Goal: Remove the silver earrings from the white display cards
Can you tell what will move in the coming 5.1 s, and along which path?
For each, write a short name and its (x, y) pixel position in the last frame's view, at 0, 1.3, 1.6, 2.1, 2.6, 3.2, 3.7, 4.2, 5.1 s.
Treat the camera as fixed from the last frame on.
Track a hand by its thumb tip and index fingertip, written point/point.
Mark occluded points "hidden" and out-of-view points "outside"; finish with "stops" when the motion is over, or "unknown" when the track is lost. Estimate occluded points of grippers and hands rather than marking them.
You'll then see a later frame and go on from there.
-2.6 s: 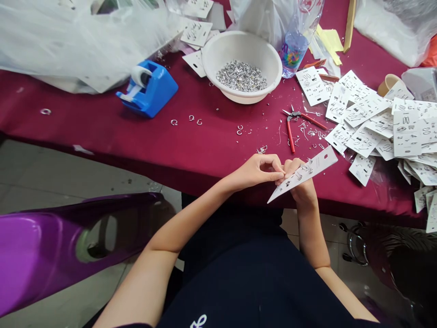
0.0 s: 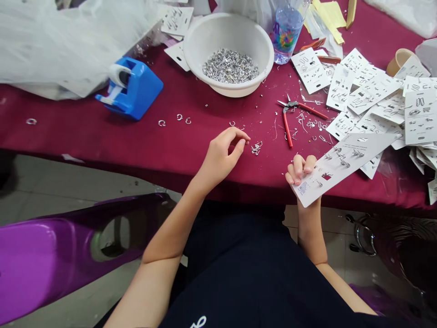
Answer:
white earring display card: (339, 164) (340, 170) (341, 170) (338, 167) (336, 166) (337, 162) (333, 167) (324, 162) (325, 163)
left hand: (244, 140)/(248, 143) (285, 131)/(289, 132) (291, 126)/(296, 127) (308, 116)/(313, 119) (299, 104)/(304, 110) (307, 115)/(311, 117) (293, 172)/(292, 170) (290, 174)/(288, 171) (286, 175)/(290, 175)
right hand: (318, 176)/(306, 179) (328, 171)/(313, 179) (328, 175)/(311, 179) (327, 172)/(310, 178) (320, 174)/(308, 178) (321, 173)/(310, 175) (311, 176)/(301, 177) (304, 173)/(294, 178) (301, 177)/(293, 178)

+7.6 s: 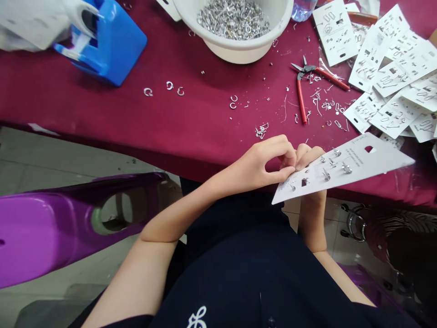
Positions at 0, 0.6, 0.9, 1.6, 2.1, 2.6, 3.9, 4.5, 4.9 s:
white earring display card: (338, 168) outside outside stops
white earring display card: (170, 8) (170, 8) (170, 8) outside outside outside outside (310, 60) (324, 51)
left hand: (292, 169)/(291, 171) (233, 129)/(239, 132) (188, 98)/(187, 82) outside outside outside outside outside (246, 40)/(252, 25)
right hand: (308, 169)/(299, 173) (413, 89)/(429, 93) outside (357, 17)/(355, 37) (319, 69)/(314, 70) (302, 83)/(295, 82) (283, 85)/(281, 76) (310, 72)/(304, 58) (320, 63)/(321, 46)

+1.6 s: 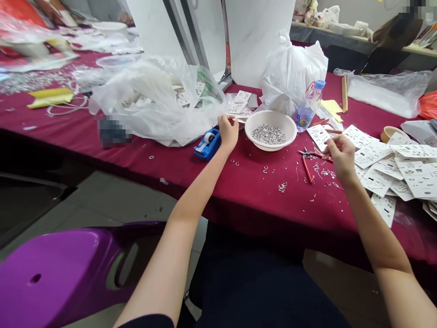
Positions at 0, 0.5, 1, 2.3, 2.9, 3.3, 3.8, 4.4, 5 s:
white earring display card: (239, 118) (239, 124) (232, 114) (253, 131) (307, 154) (314, 149) (311, 150) (312, 152) (306, 155)
left hand: (234, 122)/(234, 119) (237, 126)/(238, 123) (217, 116)/(217, 104) (246, 123)/(247, 116) (295, 130)/(303, 126) (272, 141)/(275, 135) (271, 141)/(273, 139) (285, 186)/(287, 184) (295, 169)/(292, 167)
right hand: (325, 140)/(328, 145) (314, 155)/(311, 155) (305, 161)/(301, 160) (294, 161)/(292, 156) (308, 159)/(304, 151) (313, 153)/(312, 145) (311, 154)/(311, 146) (313, 156)/(311, 147) (306, 159)/(305, 152)

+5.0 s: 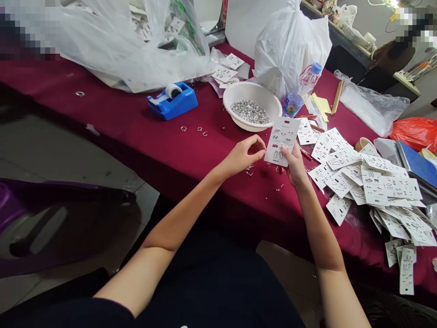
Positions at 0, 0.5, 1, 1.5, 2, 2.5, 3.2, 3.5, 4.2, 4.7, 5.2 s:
white earring display card: (282, 141) (281, 140) (281, 139) (276, 141) (274, 141) (253, 121) (233, 117) stops
left hand: (266, 152)/(265, 150) (264, 149)/(263, 148) (267, 152)/(261, 154) (270, 152)/(254, 152) (268, 153)/(264, 153) (256, 141)/(248, 140) (249, 138)/(240, 141) (246, 138)/(239, 139) (248, 139)/(242, 138) (248, 139)/(241, 140) (249, 143)/(239, 141)
right hand: (280, 144)/(283, 139) (281, 144)/(282, 136) (278, 147)/(282, 132) (272, 149)/(276, 138) (269, 150)/(271, 142) (305, 142)/(303, 145) (304, 159)/(298, 158) (299, 160)/(300, 162) (308, 157)/(303, 154) (309, 154)/(305, 151) (311, 160)/(307, 159)

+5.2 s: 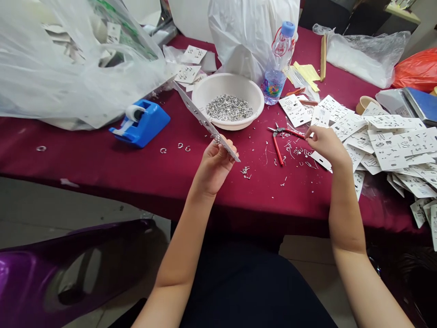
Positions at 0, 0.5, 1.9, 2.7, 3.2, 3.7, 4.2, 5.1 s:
white earring display card: (207, 123) (210, 121) (216, 120) (217, 120) (218, 119) (217, 118) (216, 116) (211, 116)
left hand: (232, 149)/(223, 148) (233, 145)/(226, 149) (234, 141)/(230, 144) (229, 144)/(232, 144) (231, 145)/(233, 146) (233, 143)/(232, 147) (231, 140)/(232, 146) (228, 143)/(227, 146)
right hand: (311, 141)/(306, 141) (317, 141)/(306, 142) (294, 135)/(284, 132) (291, 138)/(288, 140) (278, 141)/(282, 142) (275, 141)/(272, 143) (277, 138)/(275, 137) (269, 141)/(263, 126)

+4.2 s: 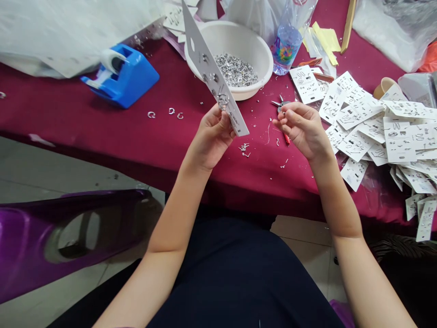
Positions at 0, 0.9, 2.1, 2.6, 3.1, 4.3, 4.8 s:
right hand: (286, 110)/(281, 111) (275, 114)/(269, 97) (327, 125)/(321, 132) (342, 137)/(329, 137) (336, 134)/(324, 129) (336, 130)/(326, 127) (324, 123)/(323, 123)

